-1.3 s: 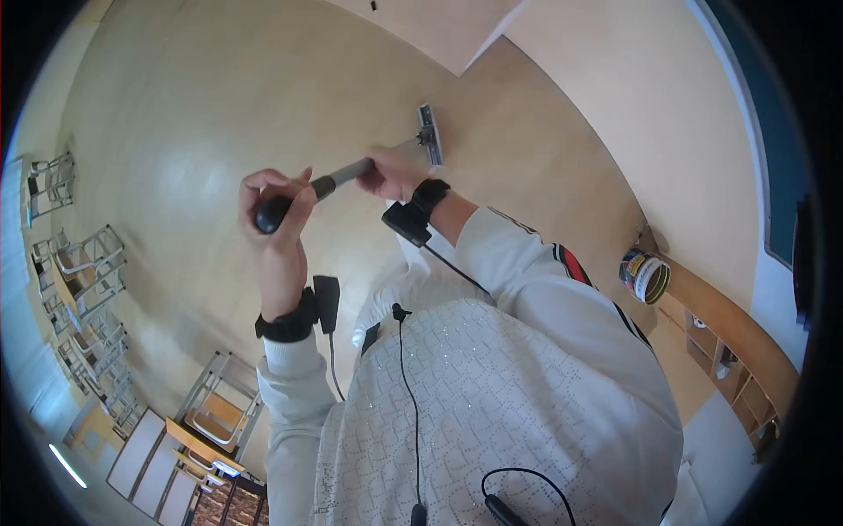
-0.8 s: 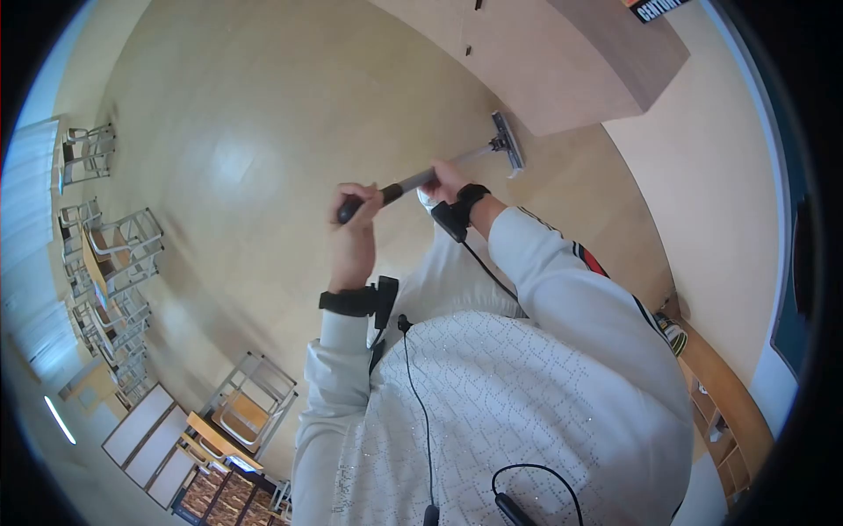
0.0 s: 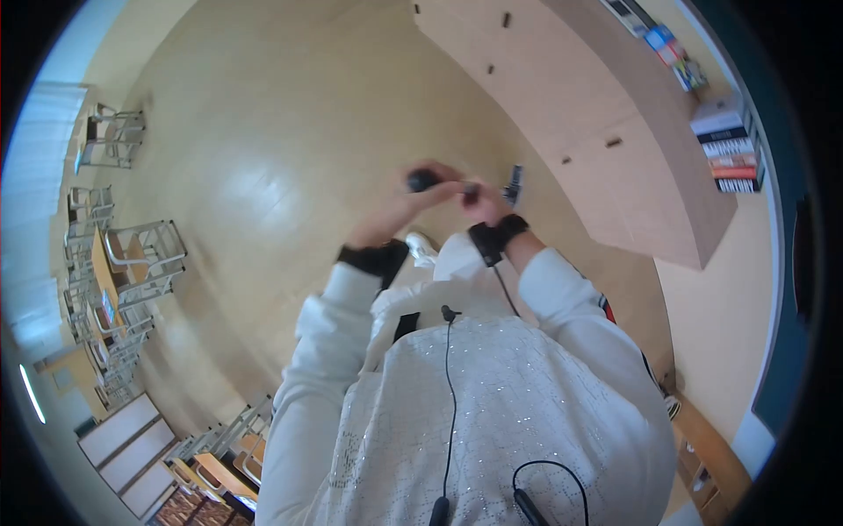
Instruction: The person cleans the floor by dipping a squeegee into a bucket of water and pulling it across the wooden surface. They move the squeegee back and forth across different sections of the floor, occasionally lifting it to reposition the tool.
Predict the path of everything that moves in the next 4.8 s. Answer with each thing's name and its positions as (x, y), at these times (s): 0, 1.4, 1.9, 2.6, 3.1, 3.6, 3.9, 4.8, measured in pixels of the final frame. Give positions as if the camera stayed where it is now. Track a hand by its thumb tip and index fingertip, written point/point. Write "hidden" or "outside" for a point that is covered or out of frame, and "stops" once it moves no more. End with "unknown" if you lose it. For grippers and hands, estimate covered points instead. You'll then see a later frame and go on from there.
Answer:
floor squeegee with gray pole and black grip: (472, 192) outside outside outside (221, 30) (199, 36) outside outside
left hand: (455, 192)/(454, 189) outside outside outside (191, 32)/(188, 35) (167, 30)/(165, 33) outside outside
right hand: (467, 186)/(467, 189) (257, 14)/(258, 15) outside outside (235, 47)/(236, 47) (213, 57)/(216, 58) (228, 7)/(228, 7) outside

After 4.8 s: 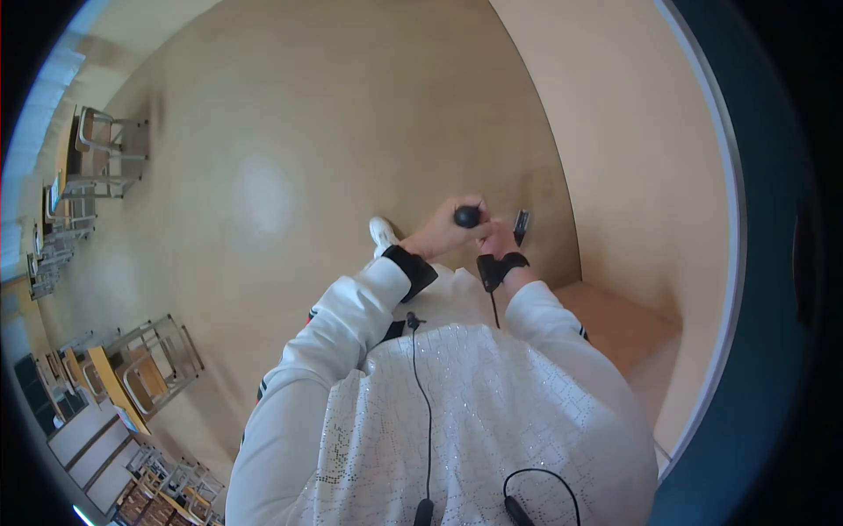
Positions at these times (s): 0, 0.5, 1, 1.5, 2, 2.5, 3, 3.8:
floor squeegee with gray pole and black grip: (487, 229) (389, 68) (277, 27) (191, 43) (152, 47) (166, 28) (165, 56) (113, 128)
left hand: (495, 229)/(481, 226) (361, 25)/(348, 28) (239, 6)/(230, 10) (161, 33)/(153, 41) (127, 52)/(126, 56) (148, 26)/(150, 29) (141, 61)/(148, 63) (93, 137)/(98, 143)
right hand: (488, 222)/(487, 225) (396, 87)/(394, 90) (291, 46)/(294, 50) (218, 58)/(220, 59) (172, 52)/(175, 54) (182, 34)/(185, 34) (180, 67)/(182, 68) (127, 142)/(129, 140)

